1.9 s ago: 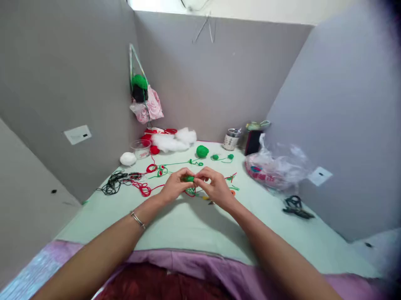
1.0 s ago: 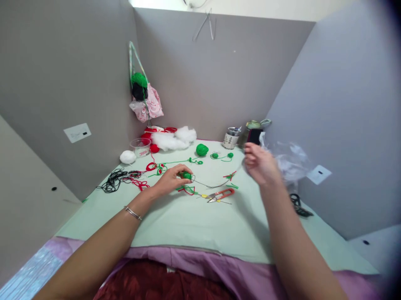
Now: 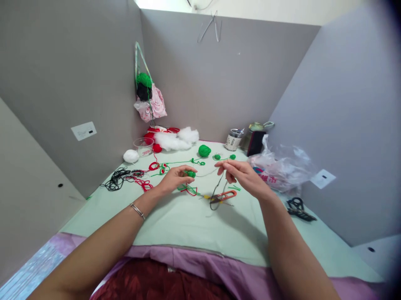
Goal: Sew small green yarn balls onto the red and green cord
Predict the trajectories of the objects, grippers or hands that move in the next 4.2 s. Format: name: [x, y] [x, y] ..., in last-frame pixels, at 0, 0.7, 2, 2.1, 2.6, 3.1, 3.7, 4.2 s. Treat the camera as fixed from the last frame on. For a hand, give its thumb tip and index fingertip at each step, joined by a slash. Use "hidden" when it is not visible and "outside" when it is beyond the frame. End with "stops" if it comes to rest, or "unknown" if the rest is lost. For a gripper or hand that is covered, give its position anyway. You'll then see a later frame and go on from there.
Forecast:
needle with black thread: [219, 167] [201, 173] [199, 176] stops
right hand: [224, 164]/[216, 168] [203, 174]/[202, 177] [197, 177]/[200, 179] [197, 176]/[200, 178] [200, 174]/[199, 175] [200, 176]/[196, 177] [197, 177]/[197, 178] [197, 177]/[201, 176]

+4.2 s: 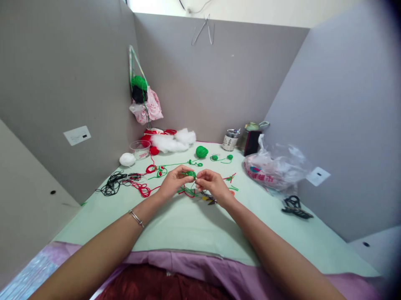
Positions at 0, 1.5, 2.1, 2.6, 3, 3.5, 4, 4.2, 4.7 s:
small green yarn ball: [191, 175] [191, 178] [189, 172] [190, 174] [190, 175] [193, 178] [191, 178] [190, 181] [170, 166]
needle with black thread: [195, 178] [202, 175] [214, 172] [202, 173] [201, 175] [198, 178] [239, 168] [258, 163] [310, 150]
left hand: [195, 178]/[193, 173] [193, 177]/[192, 175] [188, 171]/[191, 168] [190, 176]/[193, 170] [192, 177]/[193, 171] [193, 181]/[194, 174] [197, 183]/[191, 178] [198, 184]/[191, 181] [173, 168]/[170, 165]
right hand: [195, 179]/[198, 178] [205, 177]/[204, 181] [217, 167]/[212, 156] [206, 173]/[203, 177] [204, 175]/[201, 179] [198, 178]/[199, 181] [198, 181]/[192, 180] [197, 181]/[193, 182] [331, 152]/[331, 151]

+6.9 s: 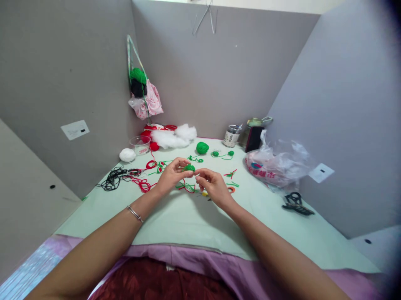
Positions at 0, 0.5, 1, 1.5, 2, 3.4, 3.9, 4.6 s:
small green yarn ball: [189, 169] [192, 175] [189, 174] [190, 171] [195, 177] [177, 161] [168, 165] [186, 176]
needle with black thread: [195, 174] [195, 177] [253, 145] [239, 154] [199, 175] [222, 158] [240, 151] [199, 171]
left hand: [194, 173]/[189, 166] [197, 179]/[193, 175] [189, 179]/[191, 173] [192, 178]/[193, 167] [196, 182]/[196, 174] [183, 165]/[182, 160] [173, 154]/[172, 162] [200, 176]/[198, 177]
right hand: [196, 177]/[194, 176] [198, 177]/[197, 179] [252, 144]/[254, 147] [242, 152]/[240, 144] [201, 176]/[200, 178] [223, 156]/[220, 150] [243, 149]/[243, 147] [201, 169]/[200, 171]

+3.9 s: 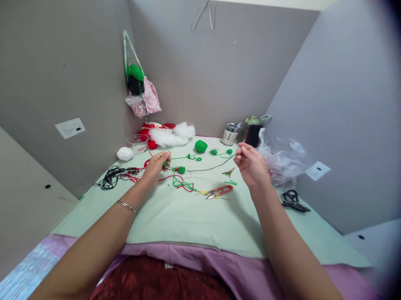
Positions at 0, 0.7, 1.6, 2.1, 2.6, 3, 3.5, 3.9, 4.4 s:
small green yarn ball: [166, 163] [184, 175] [178, 178] [176, 178] [173, 171] [185, 180] [193, 181] [186, 177] [178, 166]
needle with black thread: [239, 149] [198, 170] [214, 155] [286, 143] [274, 140] [236, 138] [218, 133] [276, 115] [327, 131]
left hand: [171, 153]/[170, 161] [198, 174]/[197, 175] [191, 168]/[189, 173] [189, 169]/[185, 177] [183, 163]/[184, 168] [195, 173]/[199, 170] [207, 186]/[208, 187] [197, 179]/[197, 179] [188, 168]/[184, 166]
right hand: [241, 148]/[241, 145] [199, 167]/[198, 170] [218, 155]/[216, 157] [285, 140]/[287, 143] [275, 139]/[277, 143] [237, 140]/[237, 143] [218, 136]/[219, 138] [269, 119]/[271, 121] [328, 131]/[332, 129]

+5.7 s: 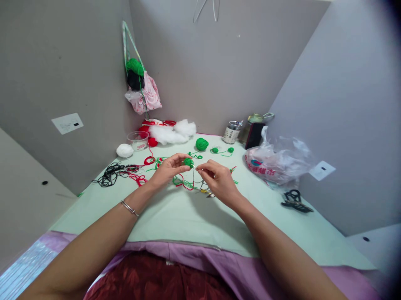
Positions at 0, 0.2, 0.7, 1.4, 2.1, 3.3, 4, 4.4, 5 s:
small green yarn ball: [188, 163] [188, 163] [190, 165] [188, 165] [189, 166] [193, 171] [190, 173] [192, 171] [192, 170]
needle with black thread: [196, 168] [196, 168] [195, 169] [195, 168] [194, 170] [196, 170] [369, 117] [213, 157] [199, 171]
left hand: [191, 168]/[192, 159] [190, 168]/[191, 159] [191, 169]/[193, 162] [191, 170]/[191, 161] [193, 171]/[188, 165] [197, 177]/[195, 169] [192, 178]/[192, 174] [192, 171]/[196, 167] [192, 172]/[194, 165]
right hand: [200, 171]/[195, 173] [200, 171]/[196, 174] [200, 171]/[195, 172] [202, 172]/[194, 172] [197, 174]/[195, 175] [197, 172]/[196, 174] [372, 110]/[326, 125] [217, 158]/[213, 158] [203, 172]/[199, 175]

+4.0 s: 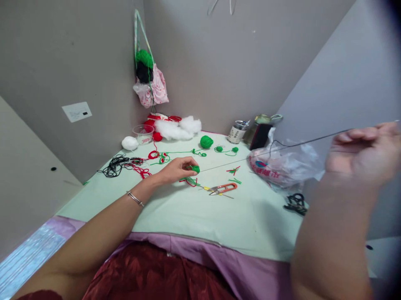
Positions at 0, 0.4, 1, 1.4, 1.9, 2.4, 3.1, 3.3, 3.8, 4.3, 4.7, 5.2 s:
small green yarn ball: [195, 169] [198, 167] [197, 166] [198, 167] [198, 166] [199, 168] [198, 167] [199, 168] [196, 170] [181, 158] [191, 162] [200, 164]
needle with black thread: [392, 122] [220, 154] [204, 167] [203, 169] [203, 168] [204, 169] [205, 166] [203, 167] [206, 165] [209, 163] [212, 161] [204, 169]
left hand: [196, 174]/[197, 171] [198, 167]/[201, 164] [197, 168]/[199, 162] [199, 171]/[199, 164] [198, 170]/[198, 163] [199, 172]/[199, 166] [200, 171]/[199, 164] [202, 172]/[201, 166] [202, 175]/[196, 172] [188, 160]/[180, 156] [198, 165]/[197, 160] [201, 170]/[199, 161]
right hand: [397, 115]/[342, 129] [225, 156]/[221, 155] [209, 169]/[204, 172] [207, 171]/[203, 174] [206, 169]/[203, 170] [204, 170]/[204, 172] [207, 169]/[205, 168] [207, 169]/[202, 169] [203, 169]/[201, 172] unknown

